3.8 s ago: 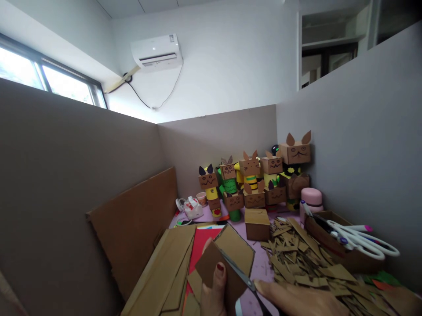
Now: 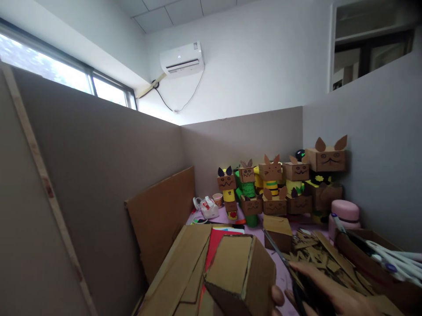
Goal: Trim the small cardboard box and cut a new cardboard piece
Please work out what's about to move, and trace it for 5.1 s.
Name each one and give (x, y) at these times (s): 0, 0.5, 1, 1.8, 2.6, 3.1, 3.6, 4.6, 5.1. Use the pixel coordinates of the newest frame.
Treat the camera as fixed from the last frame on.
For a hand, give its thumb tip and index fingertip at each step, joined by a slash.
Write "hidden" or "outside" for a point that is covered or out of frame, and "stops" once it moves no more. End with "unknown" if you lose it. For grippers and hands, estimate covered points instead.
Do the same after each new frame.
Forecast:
small cardboard box: (240, 274) (231, 260) (241, 260) (240, 260) (242, 248) (247, 251) (253, 254) (240, 246) (245, 250)
black-handled scissors: hidden hidden (300, 259) (296, 267) (291, 260) (388, 231) (404, 259) stops
left hand: (222, 258)/(264, 273) (234, 262)/(253, 253) (222, 251)/(248, 252) (235, 254)/(230, 240) (253, 258)/(217, 225) unknown

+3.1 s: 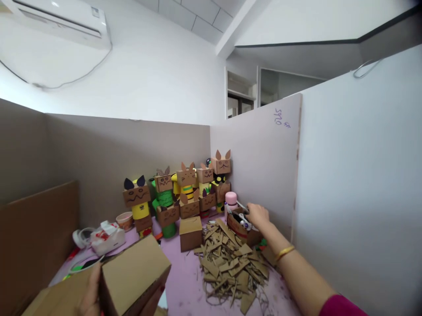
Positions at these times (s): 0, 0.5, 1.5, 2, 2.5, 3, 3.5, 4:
small cardboard box: (153, 278) (160, 278) (143, 278) (149, 279) (156, 277) (121, 282) (189, 310) (209, 307)
black-handled scissors: (247, 211) (253, 224) stops
right hand: (243, 214)/(245, 210) (250, 217)/(250, 213) outside (223, 315)/(212, 310) outside (205, 300)/(198, 297) (219, 304)/(210, 289) (222, 313)/(225, 267)

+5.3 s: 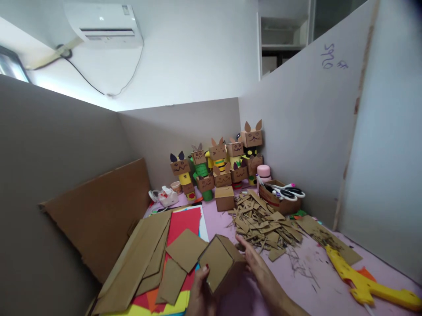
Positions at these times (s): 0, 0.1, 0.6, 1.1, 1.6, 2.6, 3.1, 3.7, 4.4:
small cardboard box: (222, 263) (223, 267) (220, 273) (229, 258) (230, 260) (233, 255) (230, 252) stops
left hand: (208, 265)/(212, 251) (208, 267)/(216, 253) (205, 259)/(211, 255) (213, 262)/(221, 246) (226, 266)/(214, 243) (236, 275)/(212, 243) (225, 270)/(218, 247) (223, 268)/(224, 252) (220, 267)/(219, 251)
right hand: (246, 251)/(236, 236) (243, 254)/(231, 240) (233, 310)/(229, 246) (243, 250)/(239, 241) (245, 246)/(235, 240) (245, 253)/(241, 235) (242, 267)/(235, 237) (244, 267)/(233, 243) (240, 262)/(234, 251)

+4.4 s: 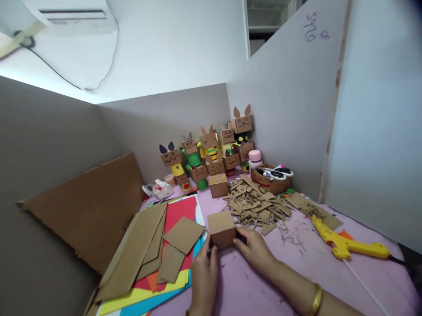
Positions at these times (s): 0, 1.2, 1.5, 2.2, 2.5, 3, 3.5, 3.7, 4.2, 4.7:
small cardboard box: (222, 230) (231, 222) (221, 231) (223, 231) (225, 230) (226, 234) (229, 236) (228, 237) (229, 235) (219, 238)
left hand: (215, 246)/(213, 233) (226, 250)/(215, 231) (222, 244)/(199, 230) (215, 245)/(212, 230) (215, 245)/(214, 229) (212, 242)/(211, 229) (221, 245)/(214, 230) (220, 245)/(214, 231) (212, 244)/(212, 230) (221, 251)/(203, 231)
right hand: (233, 240)/(227, 232) (250, 226)/(243, 205) (244, 243)/(230, 229) (235, 247)/(230, 217) (233, 243)/(232, 213) (233, 229)/(234, 218) (237, 221)/(235, 232) (234, 222)/(235, 235) (238, 218)/(231, 232) (238, 223)/(233, 234)

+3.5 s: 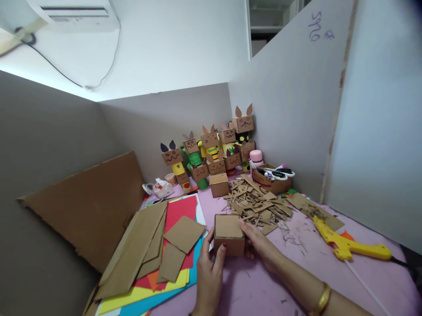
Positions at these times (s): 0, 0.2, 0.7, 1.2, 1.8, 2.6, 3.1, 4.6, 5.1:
small cardboard box: (229, 235) (229, 236) (230, 234) (220, 237) (223, 236) (225, 231) (222, 229) (220, 232) (220, 232)
left hand: (222, 244)/(215, 230) (221, 244)/(215, 230) (213, 243)/(213, 229) (222, 250)/(203, 230) (214, 240)/(207, 224) (216, 247)/(213, 231) (220, 249)/(211, 233) (270, 296)/(270, 263) unknown
right hand: (238, 220)/(236, 231) (235, 222)/(236, 235) (239, 218)/(232, 231) (239, 222)/(234, 233) (226, 250)/(229, 218) (237, 244)/(230, 220) (239, 250)/(229, 220) (236, 236)/(234, 229) unknown

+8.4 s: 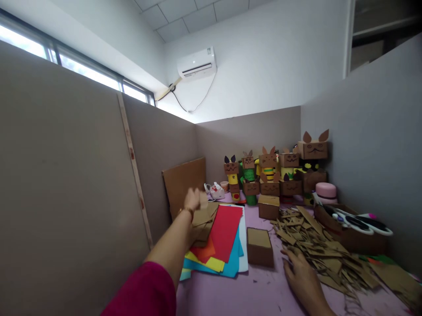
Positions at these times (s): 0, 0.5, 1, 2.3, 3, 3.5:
left hand: (200, 187)/(196, 185) (226, 222)/(220, 213) (237, 232)/(233, 221) (234, 234)/(237, 233) (237, 246)/(239, 242) unknown
right hand: (287, 260)/(280, 253) (286, 257)/(277, 251) (284, 255)/(275, 250) (289, 251)/(278, 243) (293, 219)/(296, 215) (304, 216)/(309, 213)

